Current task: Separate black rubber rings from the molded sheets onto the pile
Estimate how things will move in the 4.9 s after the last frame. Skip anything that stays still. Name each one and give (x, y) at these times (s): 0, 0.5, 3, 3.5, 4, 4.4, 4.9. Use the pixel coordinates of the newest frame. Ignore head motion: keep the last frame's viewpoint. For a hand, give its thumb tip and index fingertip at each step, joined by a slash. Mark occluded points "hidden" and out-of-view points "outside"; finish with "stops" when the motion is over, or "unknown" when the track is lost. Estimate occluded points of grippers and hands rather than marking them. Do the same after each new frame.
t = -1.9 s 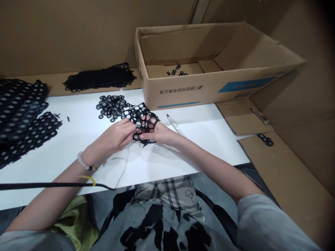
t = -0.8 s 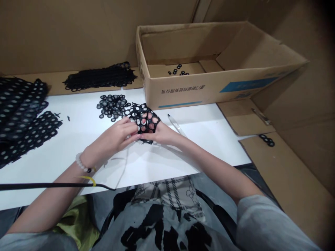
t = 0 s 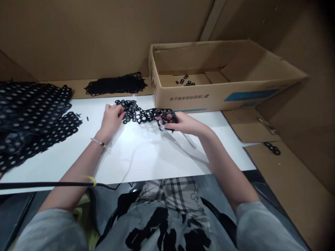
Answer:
black molded rubber ring sheet: (46, 137) (46, 137) (98, 115) (82, 138) (111, 154) (134, 152) (138, 154)
black molded rubber ring sheet: hidden hidden (93, 128) (56, 157) (66, 152) stops
left hand: (125, 112)/(123, 115) (117, 107)/(120, 109) (78, 128)/(100, 127) unknown

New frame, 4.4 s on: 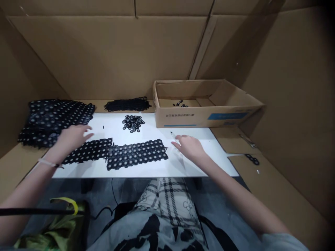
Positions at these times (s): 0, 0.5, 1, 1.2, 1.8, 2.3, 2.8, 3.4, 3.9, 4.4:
black molded rubber ring sheet: (137, 154) (140, 156) (143, 156) (143, 157) (143, 148) (143, 149) (144, 150) (145, 148) (145, 149) (148, 144)
white pen: (177, 140) (177, 140) (172, 138) (175, 136) (185, 137) (186, 138) (186, 139) (187, 135) (185, 136) (183, 137)
left hand: (95, 135)/(94, 131) (116, 146)/(118, 138) (168, 144)/(163, 140) (168, 145)/(164, 144) (162, 135)/(159, 137) (164, 139)/(162, 141) (165, 140)/(161, 142) (164, 140)/(165, 142) (164, 142)/(166, 144) (170, 144)/(174, 145)
right hand: (170, 144)/(172, 141) (159, 166)/(155, 151) (174, 138)/(170, 134) (175, 134)/(167, 133) (170, 136)/(167, 135) (170, 138)/(169, 137) (171, 138)/(169, 138) (175, 138)/(178, 135) (175, 144)/(178, 135) (172, 146)/(175, 135)

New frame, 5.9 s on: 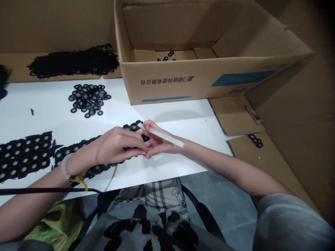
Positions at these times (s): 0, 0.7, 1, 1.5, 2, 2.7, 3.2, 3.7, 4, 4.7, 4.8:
black molded rubber ring sheet: (103, 151) (103, 151) (103, 151) (104, 152) (106, 150) (105, 150) (105, 150) (105, 151) (106, 152) (109, 152) (110, 152)
white pen: (162, 135) (160, 138) (161, 136) (163, 133) (173, 127) (170, 131) (170, 134) (168, 139) (166, 138) (168, 135) (168, 134)
left hand: (144, 153)/(150, 156) (148, 170)/(149, 158) (144, 145)/(145, 141) (137, 127)/(135, 122) (138, 128)/(137, 126) (139, 126)/(140, 126) (140, 126)/(140, 126) (140, 126)/(141, 127) (142, 129)/(142, 129) (138, 131)/(137, 129) (137, 131)/(138, 129)
right hand: (149, 159)/(149, 133) (148, 157)/(146, 134) (149, 155)/(149, 133) (149, 149)/(152, 128) (160, 116)/(149, 115) (148, 127)/(144, 126) (149, 128)/(146, 127) (149, 131)/(145, 129) stops

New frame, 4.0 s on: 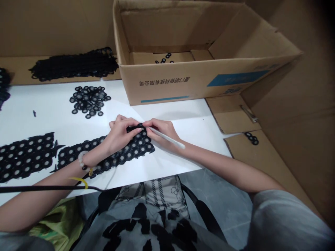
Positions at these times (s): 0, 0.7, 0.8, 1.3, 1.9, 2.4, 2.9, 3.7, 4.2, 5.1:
white pen: (165, 137) (166, 134) (166, 133) (166, 130) (166, 128) (161, 129) (163, 130) (150, 133) (152, 129) (147, 130)
left hand: (141, 128)/(141, 128) (137, 131)/(137, 129) (137, 130)/(137, 129) (138, 130)/(138, 130) (133, 134)/(130, 134) (132, 131)/(132, 131) (128, 136)/(126, 135) (126, 135)/(124, 136) (121, 137)/(119, 137) (122, 133)/(122, 132)
right hand: (147, 129)/(144, 129) (146, 131)/(144, 130) (146, 131)/(144, 130) (145, 129)/(144, 130) (141, 127)/(143, 127) (140, 130)/(143, 130) (138, 129)/(141, 130) (129, 133)/(133, 134) (128, 130)/(132, 131) (126, 130)/(129, 131)

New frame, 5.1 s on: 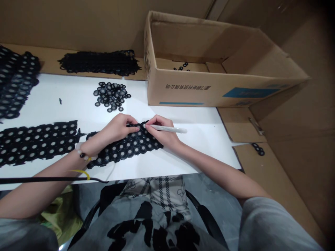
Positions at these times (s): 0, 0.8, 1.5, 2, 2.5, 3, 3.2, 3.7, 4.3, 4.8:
black molded rubber ring sheet: (128, 144) (134, 138) (134, 138) (134, 137) (134, 137) (144, 136) (145, 136) (145, 135) stops
white pen: (166, 128) (168, 128) (165, 129) (160, 123) (158, 126) (177, 117) (163, 121) (161, 124) stops
left hand: (141, 129)/(138, 128) (142, 125)/(139, 126) (142, 126)/(142, 125) (134, 126)/(131, 128) (136, 126)/(133, 127) (138, 126)/(134, 127) (138, 126)/(135, 126) (139, 126)/(136, 125) (133, 126)/(129, 128) (133, 125)/(129, 127)
right hand: (146, 126)/(148, 128) (149, 124)/(151, 126) (147, 124)/(150, 127) (142, 122)/(145, 124) (140, 123)/(142, 125) (154, 118)/(156, 119) (145, 120)/(147, 122) (143, 123)/(145, 126) (140, 122)/(142, 124) (139, 121)/(142, 123)

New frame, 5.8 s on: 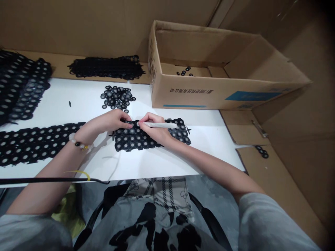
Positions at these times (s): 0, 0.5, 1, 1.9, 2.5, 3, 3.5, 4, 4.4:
white pen: (158, 125) (161, 123) (157, 125) (150, 122) (148, 124) (141, 122) (142, 121) (140, 124) (141, 122)
left hand: (134, 127)/(131, 128) (135, 124)/(132, 125) (135, 125)/(134, 124) (128, 126)/(121, 128) (128, 127)/(124, 128) (122, 126)/(117, 128) (123, 126)/(118, 128) (123, 127)/(117, 129) (123, 125)/(118, 124)
right hand: (140, 123)/(141, 125) (142, 120)/(144, 122) (141, 122)/(143, 125) (133, 121)/(135, 123) (132, 122)/(134, 124) (126, 121)/(128, 123) (127, 121)/(129, 123) (126, 122)/(127, 126) (127, 120)/(128, 123)

